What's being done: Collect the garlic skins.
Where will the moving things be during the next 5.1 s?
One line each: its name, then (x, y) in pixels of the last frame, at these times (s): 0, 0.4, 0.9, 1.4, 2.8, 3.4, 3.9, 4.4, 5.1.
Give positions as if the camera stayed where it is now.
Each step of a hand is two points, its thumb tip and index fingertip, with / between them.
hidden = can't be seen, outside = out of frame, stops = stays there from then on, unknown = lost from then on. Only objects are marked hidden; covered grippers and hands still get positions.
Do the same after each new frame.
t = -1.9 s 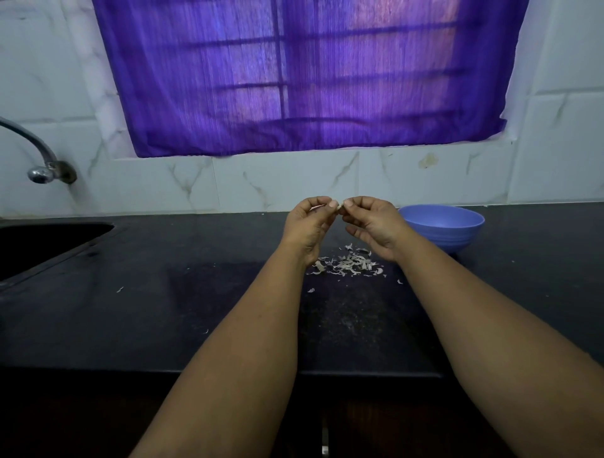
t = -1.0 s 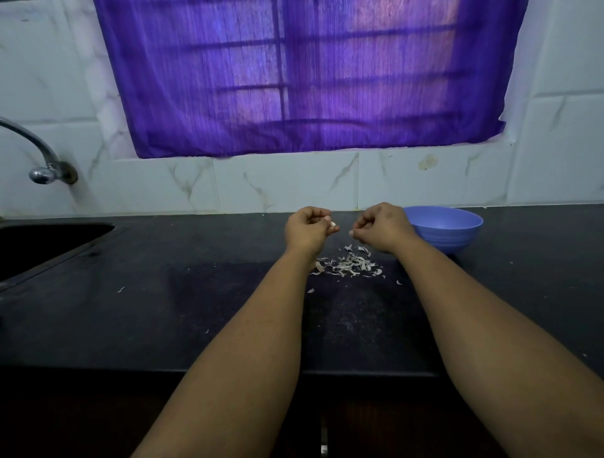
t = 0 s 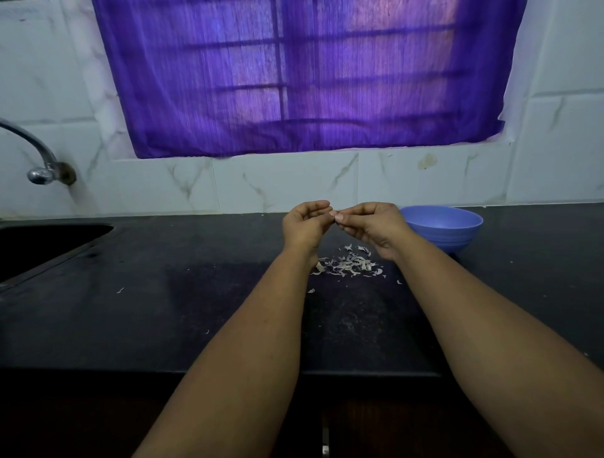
small garlic clove: (333, 213) (333, 213) (337, 213) (341, 216) (408, 188) hidden hidden hidden hidden
pile of white garlic skins: (350, 264) (350, 264) (350, 264) (350, 264) (350, 264) (350, 264) (337, 269) (331, 263) (362, 266)
left hand: (337, 217)/(330, 206) (334, 217)/(330, 209) (338, 212)/(332, 211) (337, 215)/(339, 219) (338, 222)/(333, 208) (267, 223)/(242, 229) (277, 220)/(276, 225) (317, 251)/(320, 245) (333, 257)/(329, 254)
right hand: (336, 220)/(338, 217) (338, 213)/(336, 217) (342, 222)/(342, 214) (343, 214)/(341, 212) (400, 188)/(397, 185) (344, 224)/(342, 204) (313, 257)/(312, 249) (344, 256)/(341, 255) (355, 248)/(351, 238)

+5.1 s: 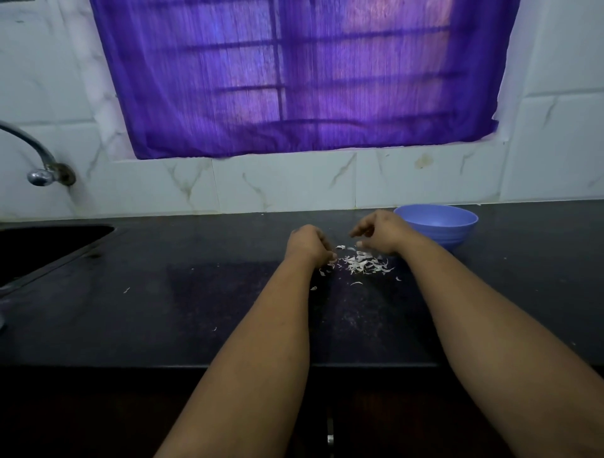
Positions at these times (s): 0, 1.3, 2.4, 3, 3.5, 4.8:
pile of white garlic skins: (361, 263) (353, 262) (346, 259) (336, 267) (340, 264) (344, 266)
left hand: (334, 255)/(330, 252) (343, 281)/(314, 273) (316, 231)/(286, 225) (287, 210)/(294, 228) (274, 221)/(280, 228) (263, 204)/(290, 217)
right hand: (355, 246)/(351, 237) (372, 279)/(371, 265) (350, 239)/(385, 229) (334, 259)/(322, 257) (319, 248)/(326, 245) (278, 304)/(270, 287)

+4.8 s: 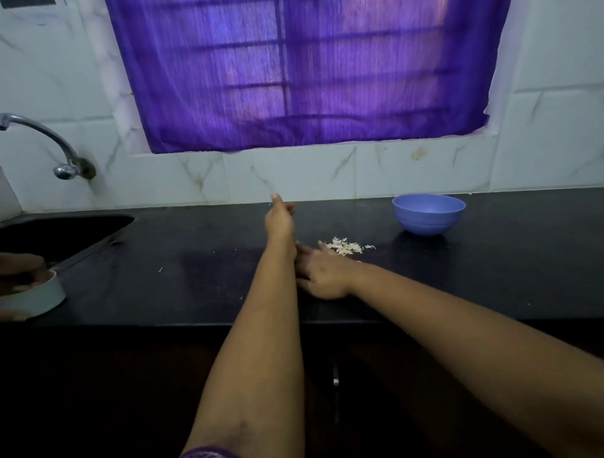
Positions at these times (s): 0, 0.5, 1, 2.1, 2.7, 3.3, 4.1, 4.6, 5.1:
pile of white garlic skins: (345, 247) (349, 247) (352, 246) (332, 242) (344, 262) (351, 294) (365, 362) (352, 370) (331, 371)
left hand: (276, 195)/(299, 206) (288, 211)/(306, 224) (325, 248)/(323, 238) (299, 237)/(309, 246) (367, 325)/(407, 334) (362, 350)/(405, 365) (368, 333)/(389, 330) (359, 341)/(384, 325) (341, 365)/(373, 370)
right hand: (291, 279)/(283, 265) (332, 236)/(336, 227) (341, 258)/(364, 233) (314, 251)/(321, 230) (329, 267)/(327, 266) (342, 294)/(337, 290) (355, 358)/(336, 350) (346, 345)/(328, 348) (368, 260)/(386, 241)

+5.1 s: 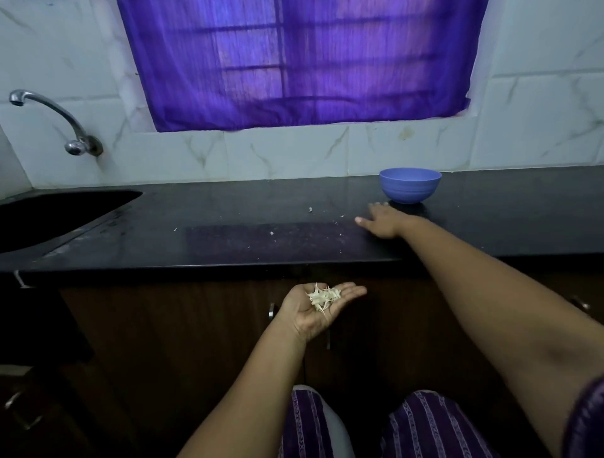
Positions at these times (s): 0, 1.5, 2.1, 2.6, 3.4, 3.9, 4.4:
pile of white garlic skins: (324, 297) (319, 295) (309, 293) (300, 300) hidden hidden hidden
left hand: (332, 294)/(358, 300) (324, 293)/(352, 298) (317, 287)/(345, 292) (299, 276)/(308, 268) outside/(43, 455) outside (26, 438)/(72, 438)
right hand: (356, 219)/(372, 205) (321, 215)/(345, 203) (279, 242)/(276, 229) (295, 291)/(273, 274) outside outside outside

